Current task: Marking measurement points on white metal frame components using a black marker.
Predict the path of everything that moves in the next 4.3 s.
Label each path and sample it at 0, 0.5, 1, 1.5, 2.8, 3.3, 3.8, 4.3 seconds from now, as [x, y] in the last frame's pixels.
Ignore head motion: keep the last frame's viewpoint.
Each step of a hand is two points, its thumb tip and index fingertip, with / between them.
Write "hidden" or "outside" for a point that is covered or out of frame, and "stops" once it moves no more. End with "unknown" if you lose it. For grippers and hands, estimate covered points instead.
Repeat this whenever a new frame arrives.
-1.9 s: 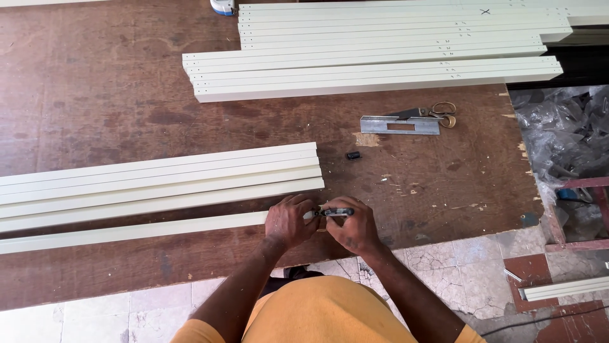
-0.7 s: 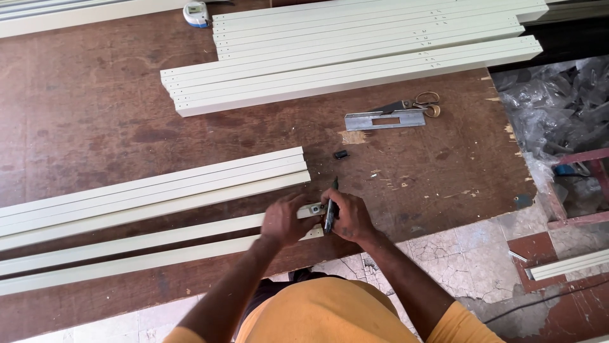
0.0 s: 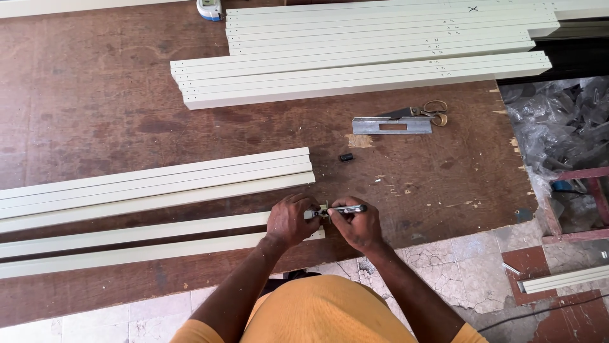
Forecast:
black marker: [346, 210] [336, 204] [351, 208] [332, 201] [339, 203] [355, 192] [359, 193] [351, 195]
small metal bracket: [317, 212] [313, 213] [334, 209] [317, 204] [321, 206] [337, 194] [329, 197] [328, 196]
white metal frame strip: [157, 231] [156, 231] [164, 244] stops
white metal frame strip: [157, 201] [157, 201] [158, 210] [163, 221] [159, 219] [166, 227] stops
white metal frame strip: [157, 189] [157, 189] [157, 189] [157, 189] [157, 189] [170, 205] stops
left hand: [315, 218]/[314, 207] [315, 219]/[313, 206] [298, 200]/[296, 189] [322, 209]/[317, 198] [323, 213]/[318, 201] [304, 199]/[302, 183] [329, 203]/[324, 195] [327, 202]/[323, 193]
right hand: [331, 211]/[334, 207] [328, 209]/[331, 207] [339, 215]/[343, 208] [327, 207]/[327, 195] [335, 211]/[335, 201] [342, 200]/[346, 194] [348, 192]/[345, 181] [341, 199]/[342, 190]

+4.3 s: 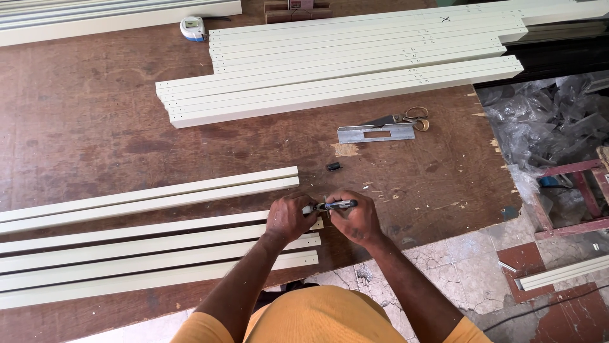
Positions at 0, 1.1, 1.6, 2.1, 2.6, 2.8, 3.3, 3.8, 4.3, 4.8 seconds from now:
black marker: [339, 205] [327, 191] [345, 188] [333, 188] [337, 191] [346, 181] [331, 178] [331, 180] [327, 184] [328, 186]
small metal bracket: [317, 208] [314, 196] [316, 194] [314, 193] [321, 198] [326, 184] [310, 186] [311, 189] [311, 188] [314, 192]
white metal frame strip: [157, 229] [144, 244] stops
white metal frame strip: [157, 204] [152, 223] [152, 214] [149, 215] [146, 220] [146, 235] stops
white metal frame strip: [157, 192] [157, 192] [157, 192] [157, 192] [157, 192] [145, 201] [145, 213] [144, 208] [145, 204] [145, 211]
left hand: [317, 214]/[312, 205] [305, 206]/[299, 190] [312, 199]/[308, 191] [310, 198]/[308, 190] [312, 202]/[309, 190] [297, 184]/[290, 167] [307, 192]/[301, 182] [307, 196]/[304, 184] stops
right hand: [329, 210]/[329, 201] [322, 198]/[324, 189] [334, 184]/[334, 186] [325, 195]/[323, 186] [327, 199]/[331, 191] [332, 190]/[338, 184] [318, 185]/[317, 176] [318, 183]/[322, 182] [320, 187]/[321, 181] [326, 190]/[325, 182]

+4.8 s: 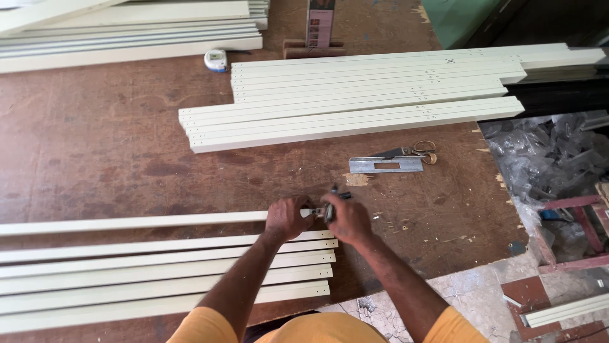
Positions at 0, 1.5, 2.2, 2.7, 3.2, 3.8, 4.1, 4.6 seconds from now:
black marker: [330, 206] [336, 213] [333, 214] [329, 218] [357, 217] [352, 219] [345, 222] [339, 225]
small metal bracket: [317, 212] [314, 216] [315, 217] [313, 218] [343, 212] [337, 216] [333, 217] [323, 219]
white metal frame strip: [157, 245] [157, 245] [157, 245] [157, 245] [164, 245] [169, 226] stops
white metal frame strip: [157, 221] [171, 218] [165, 216] [162, 216] [167, 199] stops
left hand: [312, 216]/[309, 207] [325, 230]/[321, 201] [325, 231]/[318, 206] [316, 227]/[319, 205] [307, 235]/[299, 226] [302, 231]/[300, 213] [302, 225]/[299, 212] [301, 226]/[299, 214]
right hand: [328, 209]/[327, 202] [329, 220]/[326, 209] [325, 218]/[325, 210] [322, 215]/[326, 207] [350, 219]/[354, 207] [346, 224]/[348, 211] [342, 225]/[341, 214] [337, 227]/[331, 218]

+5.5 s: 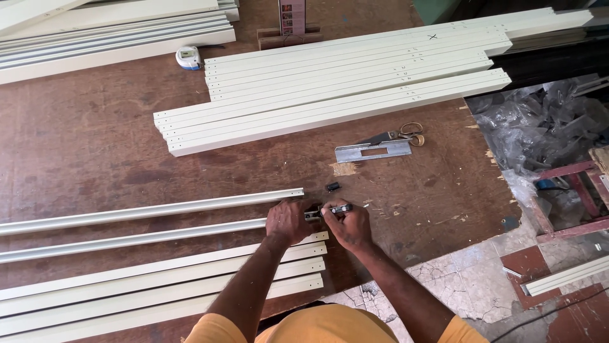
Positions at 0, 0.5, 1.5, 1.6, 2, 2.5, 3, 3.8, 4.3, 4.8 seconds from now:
black marker: [339, 210] [326, 213] [369, 210] [364, 212] [353, 213] [341, 216] [350, 214] [331, 214] [335, 217] [367, 216]
small metal bracket: [312, 215] [312, 218] [350, 215] [347, 218] [335, 220] [322, 221] [315, 221] [315, 220] [317, 221] [351, 216]
white metal frame strip: [157, 277] [157, 277] [157, 277] [157, 277] [157, 277] [157, 277] [157, 277] [157, 277] [157, 277] [164, 259]
white metal frame strip: [157, 265] [157, 265] [170, 250] [173, 247] [176, 242] [172, 242] [159, 241] [156, 238] [156, 237] [156, 228]
white metal frame strip: [157, 235] [157, 237] [167, 214] stops
left hand: [320, 227]/[316, 204] [313, 226]/[313, 208] [310, 231]/[300, 223] [308, 225]/[298, 214] [303, 233]/[303, 219] [300, 230]/[302, 217] [329, 231]/[319, 206] [317, 230]/[318, 208] [315, 229]/[318, 206] [300, 240]/[294, 230]
right hand: [324, 210]/[326, 210] [319, 219]/[319, 212] [357, 220]/[360, 213] [355, 223]/[357, 215] [345, 226]/[346, 217] [338, 229]/[334, 217] [338, 213]/[335, 202] [323, 221]/[322, 213] [329, 224]/[331, 214] [356, 223]/[359, 212]

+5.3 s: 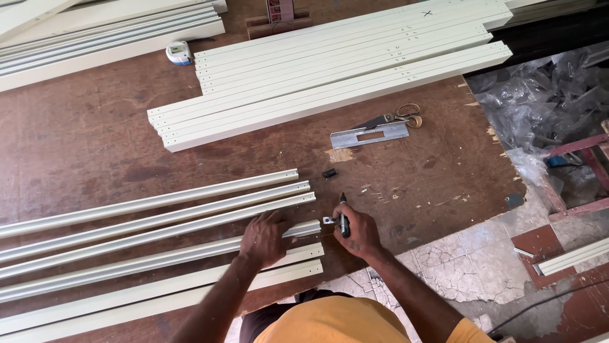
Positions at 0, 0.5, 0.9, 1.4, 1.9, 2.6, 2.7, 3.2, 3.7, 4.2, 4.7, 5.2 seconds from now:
black marker: [344, 216] [335, 217] [337, 223] [328, 219] [357, 211] [357, 222] [351, 222] [329, 227] [340, 228] [324, 232] [338, 222] [368, 219]
small metal bracket: [328, 220] [311, 226] [312, 227] [310, 226] [342, 211] [341, 226] [336, 226] [313, 235] [308, 234] [308, 236] [308, 236] [352, 217]
white metal frame strip: [157, 284] [157, 284] [157, 284] [157, 284] [157, 284] [160, 270] [160, 273] [155, 274] [150, 273] [149, 272] [145, 273] [154, 255]
white metal frame strip: [157, 261] [153, 255] [152, 253] [150, 254] [156, 249] [155, 238] stops
left hand: [297, 242]/[293, 225] [322, 232]/[316, 209] [320, 235]/[315, 216] [314, 236]/[312, 217] [302, 228]/[307, 207] [309, 257]/[300, 230] [307, 255]/[300, 232] [303, 248]/[296, 231] [318, 243]/[313, 218] [306, 242]/[308, 220] [317, 247]/[311, 220] [304, 271]/[301, 242]
right hand: [337, 227]/[337, 215] [328, 222]/[324, 210] [324, 224]/[326, 220] [317, 222]/[323, 221] [348, 218]/[349, 210] [348, 232]/[350, 222] [344, 233]/[346, 223] [331, 239]/[323, 227] [329, 229]/[325, 219] [316, 236]/[316, 226] [321, 223]/[323, 219] [359, 224]/[361, 215]

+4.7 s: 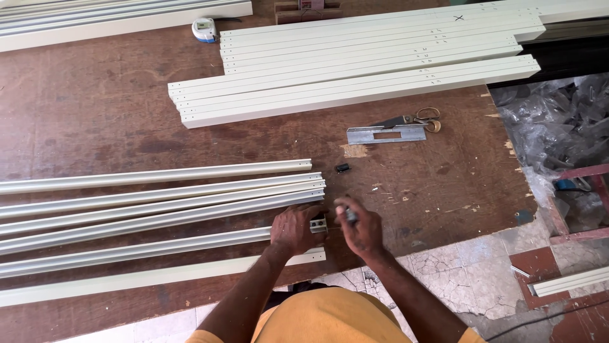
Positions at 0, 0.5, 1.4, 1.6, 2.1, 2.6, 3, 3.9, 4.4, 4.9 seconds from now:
black marker: [349, 214] [380, 214] [343, 231] [339, 228] [332, 229] [353, 233] [340, 224] [327, 222] [342, 224] [346, 228]
small metal bracket: [318, 226] [364, 211] [328, 231] [322, 230] [315, 232] stops
white metal frame strip: [157, 276] [162, 275] [163, 264] [163, 264] [163, 264] [162, 265] [162, 263] [164, 270] [163, 271] [160, 275]
white metal frame strip: [157, 248] [165, 232] stops
left hand: [325, 238]/[321, 211] [311, 260]/[310, 231] [304, 243]/[303, 230] [304, 241]/[302, 228] [312, 244]/[307, 221] [319, 244]/[313, 213] [313, 241]/[314, 214] [311, 241]/[312, 215] [320, 241]/[314, 216] [322, 243]/[314, 215]
right hand: [332, 214]/[334, 210] [369, 218]/[373, 209] [339, 237]/[337, 227] [336, 237]/[330, 224] [326, 239]/[322, 223] [337, 228]/[335, 218] [339, 235]/[337, 224] [326, 237]/[323, 223] [331, 230]/[329, 219] [332, 226]/[331, 221]

